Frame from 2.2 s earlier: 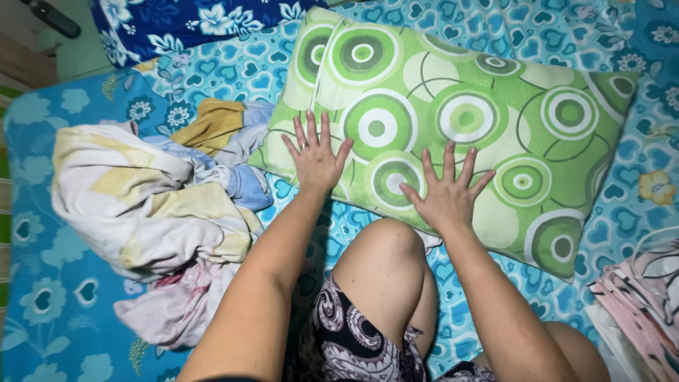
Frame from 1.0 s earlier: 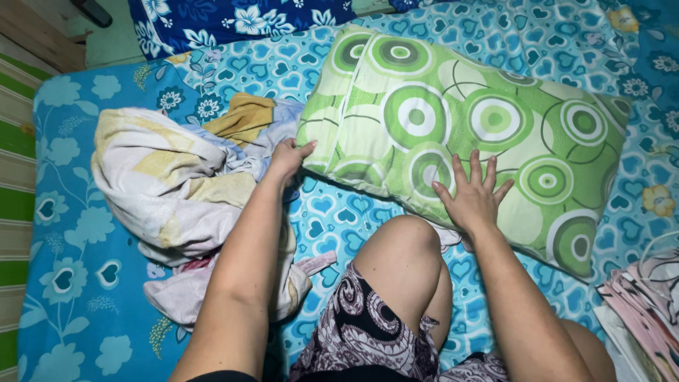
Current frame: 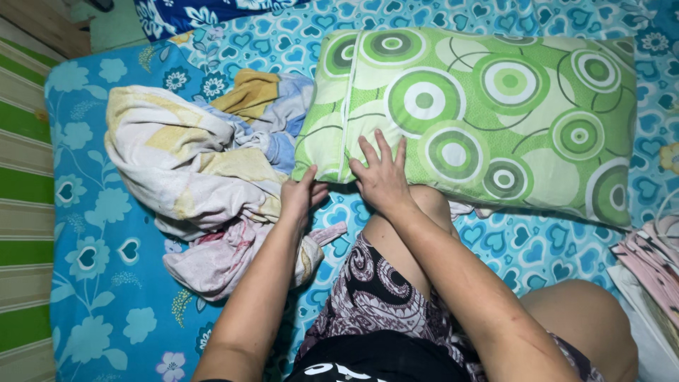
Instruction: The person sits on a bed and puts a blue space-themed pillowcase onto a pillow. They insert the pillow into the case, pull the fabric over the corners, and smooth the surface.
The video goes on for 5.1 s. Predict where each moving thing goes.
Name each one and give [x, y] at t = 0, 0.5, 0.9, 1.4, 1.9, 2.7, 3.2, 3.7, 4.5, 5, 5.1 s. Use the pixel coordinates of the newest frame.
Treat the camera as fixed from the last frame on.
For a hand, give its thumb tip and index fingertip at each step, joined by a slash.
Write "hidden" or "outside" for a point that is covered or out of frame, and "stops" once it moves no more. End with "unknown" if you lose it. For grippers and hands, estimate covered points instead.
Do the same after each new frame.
green circle-patterned pillow: [472, 122] [471, 119] [477, 121] [479, 121] [480, 118] [493, 125] [493, 125] [493, 125] [525, 58] [489, 27] [489, 23]
left hand: [313, 164]/[315, 171] [303, 155]/[305, 170] [321, 164]/[319, 162] [305, 147]/[306, 148] [316, 165]/[315, 166] [360, 128]/[344, 107] [406, 139]/[395, 112] [412, 177]/[402, 138] outside outside outside
right hand: [357, 179]/[353, 163] [361, 179]/[349, 158] [367, 175]/[353, 156] [361, 184]/[349, 152] [364, 185]/[350, 170] [469, 168]/[494, 134] [495, 153]/[526, 126] [488, 200]/[518, 155] outside [642, 84]/outside [650, 81]/outside

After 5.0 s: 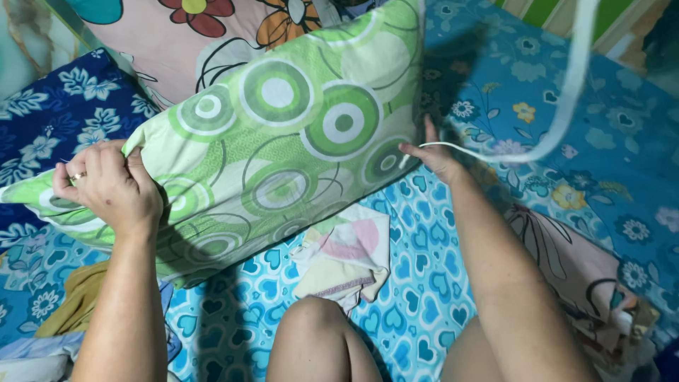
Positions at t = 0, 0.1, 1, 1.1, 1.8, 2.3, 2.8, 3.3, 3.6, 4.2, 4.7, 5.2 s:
green circle-patterned pillow: [265, 149] [264, 145] [278, 146] [279, 145] [274, 129] [444, 108] [436, 88] stops
blue hibiscus-print pillow: [64, 117] [64, 117] [64, 117] [64, 117] [64, 117] [64, 117] [64, 117] [64, 117] [64, 117] outside [246, 197] [285, 313]
left hand: [135, 163]/[133, 162] [137, 161]/[134, 160] [139, 184]/[130, 167] [141, 184]/[132, 165] [196, 157]/[166, 134] [343, 267]/[321, 240] [236, 248]/[206, 235] [129, 251]/[112, 249] [126, 257]/[110, 252] [136, 250]/[119, 246] [97, 286]/[120, 271] outside
right hand: [401, 147]/[427, 116] [403, 145]/[420, 119] [368, 267]/[371, 256] [343, 263]/[342, 241] [410, 134]/[418, 124] [529, 156]/[554, 158] [343, 205]/[349, 168] [166, 202]/[167, 179] [114, 148]/[137, 126] [85, 116]/[81, 102] [424, 265]/[426, 264] [384, 379]/[409, 349]

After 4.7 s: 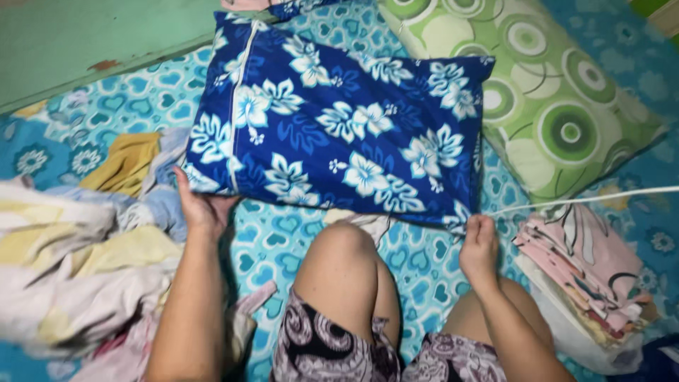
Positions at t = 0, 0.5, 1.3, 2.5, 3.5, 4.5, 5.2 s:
blue hibiscus-print pillow: [339, 127] [370, 205] [381, 206] [223, 133] [129, 174] stops
pink floral pillowcase: [246, 4] [246, 4] [246, 4] [246, 4] [246, 4] outside outside
left hand: [196, 170]/[210, 165] [272, 287]/[261, 269] [325, 298]/[299, 240] [164, 209]/[142, 181] [242, 125]/[223, 104] [236, 115]/[216, 97] [238, 114]/[218, 96]
right hand: [474, 220]/[473, 221] [440, 281]/[468, 262] [363, 297]/[355, 271] [368, 183]/[376, 163] outside/[326, 6] outside outside

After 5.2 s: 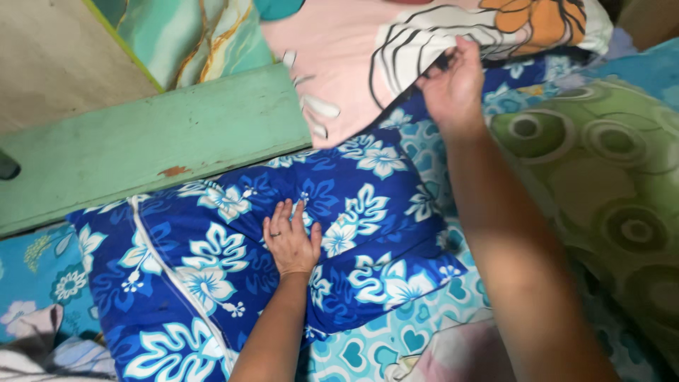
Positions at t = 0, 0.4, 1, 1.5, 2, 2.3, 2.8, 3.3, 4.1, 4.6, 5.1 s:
pink floral pillowcase: [414, 58] [520, 216] outside outside hidden outside hidden hidden hidden hidden hidden
green and white striped pillow: [596, 27] outside outside outside outside outside outside outside outside outside hidden
left hand: [318, 223]/[300, 203] [308, 230]/[289, 212] outside/[236, 346] outside outside outside outside outside outside outside outside
right hand: [464, 36]/[452, 46] [548, 216]/[505, 189] outside outside outside outside outside outside outside outside unknown

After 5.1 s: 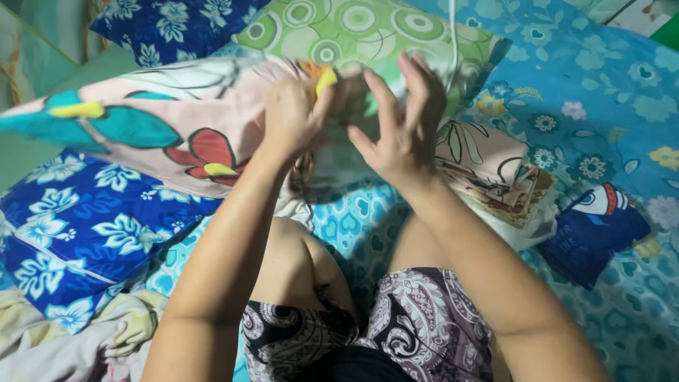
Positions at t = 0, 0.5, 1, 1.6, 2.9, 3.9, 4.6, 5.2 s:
pink floral pillowcase: [180, 122] [156, 128] [137, 186] [172, 252] [183, 214] [158, 158] [197, 153] [197, 222]
green and white striped pillow: [355, 133] [323, 145] [349, 195] [373, 235] [353, 209] [384, 138] [398, 169] [361, 166]
left hand: [334, 84]/[321, 94] [146, 94]/[145, 84] [197, 174]/[193, 141] [287, 172]/[263, 155] [160, 106]/[156, 102] [156, 165]/[152, 157] [140, 136]/[135, 134] [157, 181]/[149, 192]
right hand: [349, 129]/[376, 79] [374, 202]/[377, 169] [364, 250]/[380, 176] [376, 206]/[382, 180] [313, 154]/[353, 146] [240, 156]/[226, 135] [264, 203]/[266, 174] [299, 174]/[301, 150]

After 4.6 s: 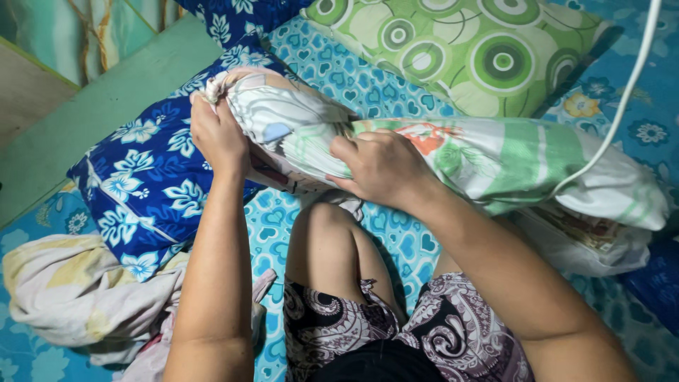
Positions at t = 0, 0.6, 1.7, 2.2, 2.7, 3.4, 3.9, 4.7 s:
pink floral pillowcase: [271, 122] [253, 188] [264, 182] [234, 210] [489, 210] outside outside hidden
green and white striped pillow: [467, 164] [425, 156] [380, 91] [374, 108] stops
blue space-themed pillowcase: [656, 281] [656, 281] [656, 281] [656, 281] [656, 281] [656, 281] [656, 281] outside
left hand: [221, 99]/[217, 96] [223, 144]/[214, 153] [213, 176]/[237, 171] [188, 216]/[219, 164] [431, 200]/[425, 182] [664, 340]/[674, 294] [602, 286]/[651, 246] [604, 303]/[596, 221]
right hand: [334, 181]/[342, 153] [374, 157]/[383, 132] [337, 139]/[324, 103] [317, 174]/[302, 130] [542, 218]/[515, 205] outside outside outside/[643, 217]

